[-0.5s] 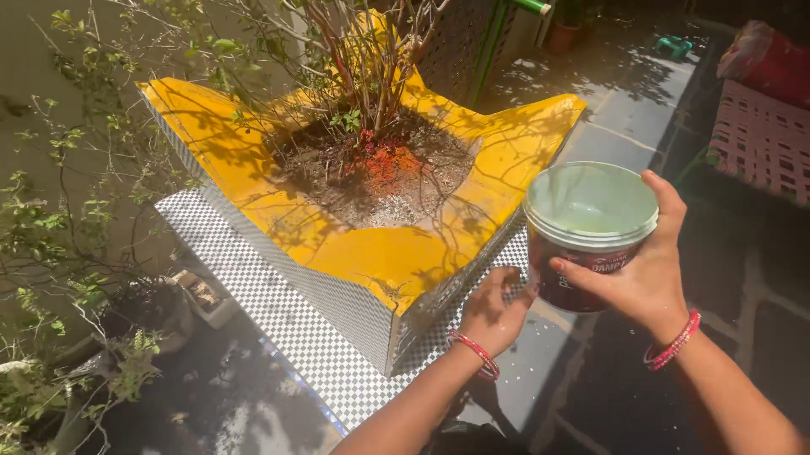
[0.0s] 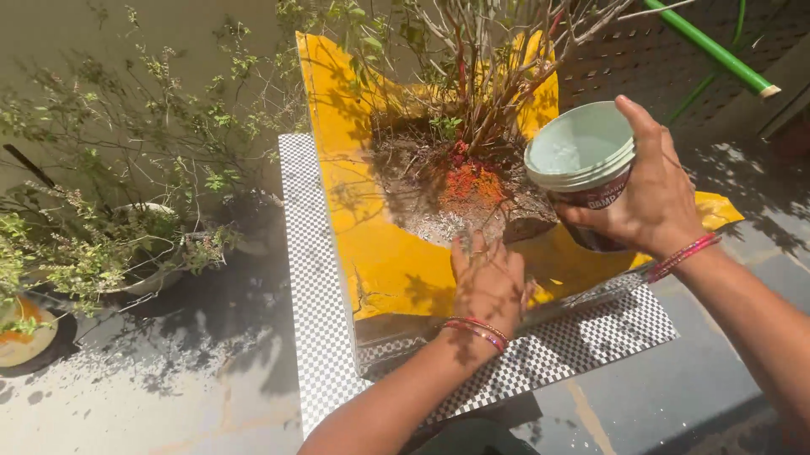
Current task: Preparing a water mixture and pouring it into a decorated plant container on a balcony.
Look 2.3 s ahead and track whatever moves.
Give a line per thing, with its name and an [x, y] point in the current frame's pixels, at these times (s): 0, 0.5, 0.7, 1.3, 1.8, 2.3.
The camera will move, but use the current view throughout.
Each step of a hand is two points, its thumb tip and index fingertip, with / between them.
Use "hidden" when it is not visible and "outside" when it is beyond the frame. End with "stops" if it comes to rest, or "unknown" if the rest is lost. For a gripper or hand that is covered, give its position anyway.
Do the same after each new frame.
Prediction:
small plastic tub with dark label: [589, 174] [557, 146] [565, 150] [572, 138] [564, 125] [547, 129]
left hand: [527, 284]/[513, 262] [515, 289]/[495, 268] [507, 289]/[492, 262] [497, 283]/[487, 263] [495, 282]/[483, 271] [491, 282]/[473, 254]
right hand: [563, 215]/[628, 97] [553, 197]/[569, 90] [565, 201]/[579, 95] [571, 188]/[586, 84] [562, 171]/[568, 73] [542, 180]/[548, 91]

